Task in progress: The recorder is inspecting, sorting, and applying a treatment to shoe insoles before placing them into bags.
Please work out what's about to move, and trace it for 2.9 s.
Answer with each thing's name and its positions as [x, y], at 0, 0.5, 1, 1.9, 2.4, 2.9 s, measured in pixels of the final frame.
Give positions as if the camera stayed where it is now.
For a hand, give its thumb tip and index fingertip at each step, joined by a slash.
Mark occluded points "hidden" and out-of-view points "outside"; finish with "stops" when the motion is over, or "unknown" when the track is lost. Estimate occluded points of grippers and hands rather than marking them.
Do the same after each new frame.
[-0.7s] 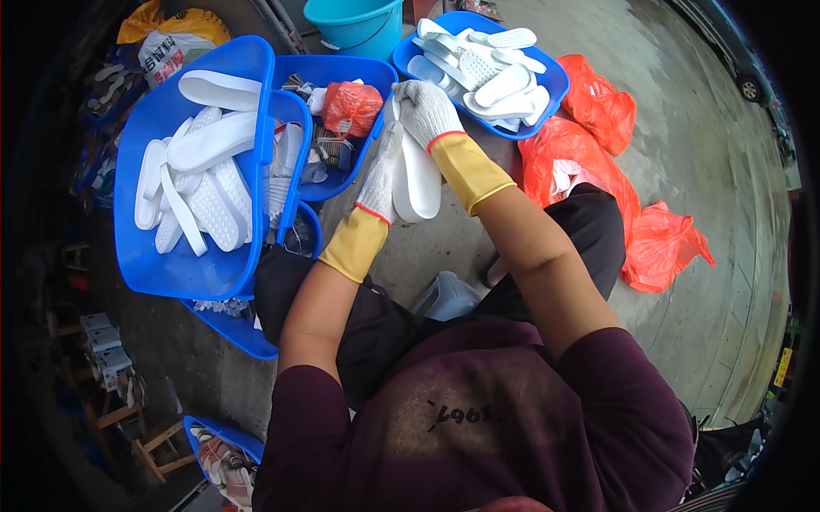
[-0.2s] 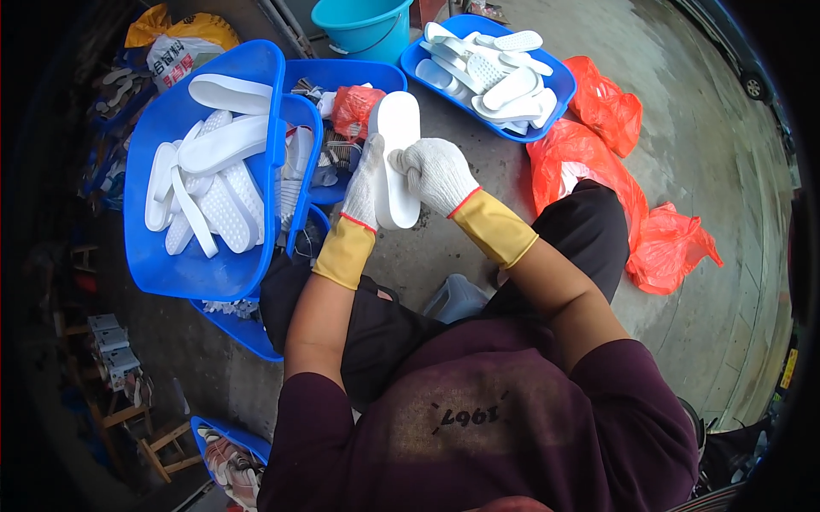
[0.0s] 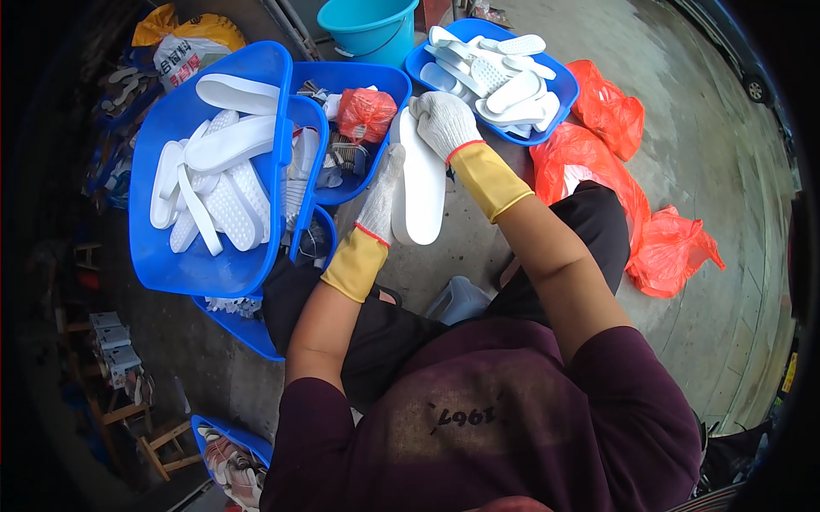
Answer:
white shoe insole: [419, 177] [394, 163] [392, 152] [596, 224] [596, 229] [486, 89]
left hand: [393, 149]/[422, 146] [366, 149]/[397, 141] [376, 118]/[397, 109] [337, 50]/[323, 17] [494, 155]/[485, 126] [467, 65]/[476, 63]
right hand: [418, 107]/[421, 117] [402, 206]/[403, 215] [392, 126]/[383, 122] [595, 221]/[608, 237] [601, 229]/[596, 229] [498, 85]/[493, 89]

